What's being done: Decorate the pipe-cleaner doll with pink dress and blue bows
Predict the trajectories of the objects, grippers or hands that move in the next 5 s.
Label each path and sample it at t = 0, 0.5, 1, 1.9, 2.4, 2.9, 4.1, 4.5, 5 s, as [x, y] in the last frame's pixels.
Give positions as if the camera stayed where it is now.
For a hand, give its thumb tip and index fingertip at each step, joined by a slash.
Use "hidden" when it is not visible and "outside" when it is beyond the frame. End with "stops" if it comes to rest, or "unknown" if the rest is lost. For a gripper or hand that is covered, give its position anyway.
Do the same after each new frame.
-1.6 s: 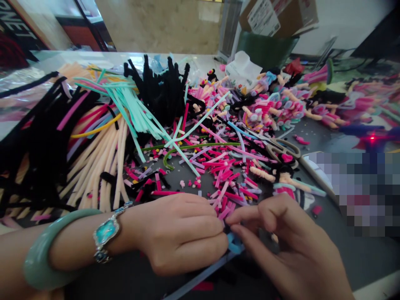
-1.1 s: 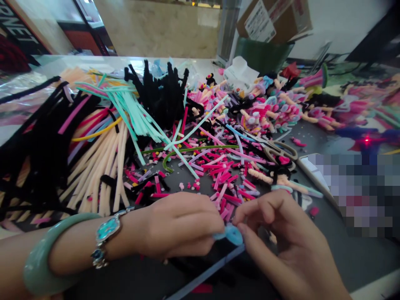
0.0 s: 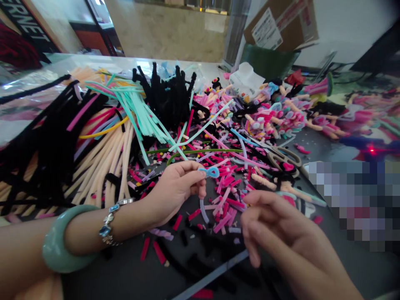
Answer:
light blue pipe-cleaner bow: [211, 172] [210, 171] [209, 174] [209, 174] [208, 173] [208, 171] [209, 172] [209, 173] [227, 207]
left hand: [210, 174]/[205, 177] [207, 172]/[205, 175] [209, 176]/[206, 179] [207, 175]/[205, 180] [208, 173]/[204, 177] [208, 172]/[205, 175] [208, 173]/[204, 176] [210, 175]/[204, 180] [222, 204]/[215, 207]
right hand: [249, 219]/[244, 203] [265, 197]/[270, 226] [287, 206]/[285, 214] [262, 223]/[268, 231] [269, 242]/[257, 228] [260, 252]/[242, 241] [253, 250]/[243, 243] [250, 279]/[248, 258] unknown

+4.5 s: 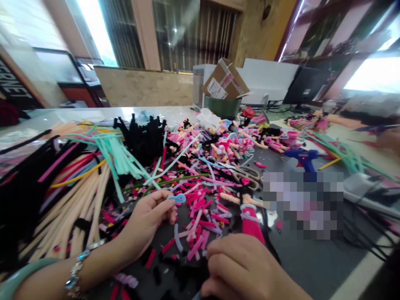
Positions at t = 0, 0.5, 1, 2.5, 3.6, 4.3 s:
light blue pipe-cleaner bow: [178, 199] [192, 227] [204, 243] [203, 255] [192, 242] [199, 244]
short blue pipe-cleaner pieces: [228, 243] [228, 243] [228, 243] [228, 243] [228, 243] [225, 251]
left hand: [179, 200]/[174, 207] [187, 225]/[183, 230] [200, 242]/[194, 244] [202, 262]/[201, 254] [185, 243]/[183, 249] [193, 249]/[190, 255]

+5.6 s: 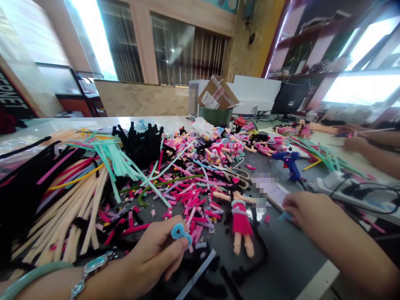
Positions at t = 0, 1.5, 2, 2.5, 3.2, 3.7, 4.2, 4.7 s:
light blue pipe-cleaner bow: [181, 233] [182, 223] [184, 223] [186, 227] [185, 224] [189, 223] [186, 221] [185, 220]
blue hot glue gun: [288, 158] [288, 158] [287, 157] [301, 156] [333, 154] [342, 149] [316, 166] [280, 189]
short blue pipe-cleaner pieces: [284, 217] [276, 239] stops
left hand: [186, 237]/[176, 256] [183, 225]/[180, 244] [185, 225]/[185, 237] [190, 231]/[187, 242] [187, 226]/[191, 235] [191, 225]/[186, 239] [187, 220]/[180, 239] [185, 218]/[176, 239]
right hand: [293, 211]/[287, 215] [292, 170]/[305, 188] [283, 164]/[294, 175] unknown

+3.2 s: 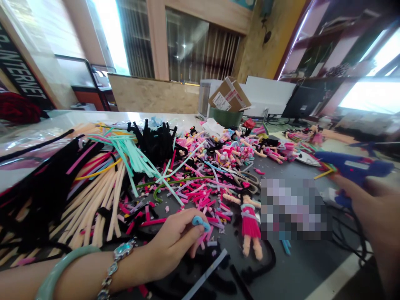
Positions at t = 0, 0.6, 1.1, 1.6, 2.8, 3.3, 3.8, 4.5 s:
blue hot glue gun: [351, 168] [362, 168] [337, 183] [309, 200] [259, 224] [258, 225] [255, 225] [266, 222]
left hand: [203, 225]/[206, 233] [206, 224]/[200, 236] [203, 219]/[195, 236] [201, 217]/[192, 235] stops
right hand: [336, 178]/[339, 185] [336, 185]/[345, 194] unknown

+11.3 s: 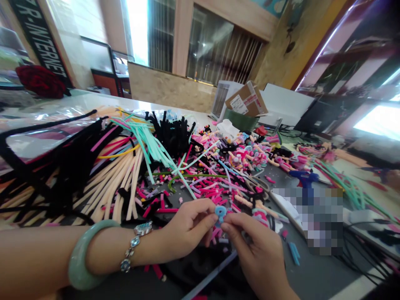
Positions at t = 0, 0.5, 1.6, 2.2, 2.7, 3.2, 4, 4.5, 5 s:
light blue pipe-cleaner bow: [220, 214] [221, 216] [221, 226] [222, 225] [223, 228] [228, 229] [230, 219] stops
left hand: [219, 215]/[217, 226] [218, 218]/[213, 234] [215, 228]/[212, 242] [214, 228]/[212, 241] [210, 229]/[218, 236] [212, 223]/[215, 231] [221, 227]/[219, 232] [221, 223]/[216, 231] [223, 221]/[217, 223]
right hand: [226, 222]/[221, 228] [224, 222]/[220, 229] [223, 229]/[222, 243] [227, 229]/[227, 225] [226, 230]/[222, 229] [231, 230]/[227, 234] [226, 220]/[225, 224] [232, 224]/[231, 217] [231, 216]/[237, 231]

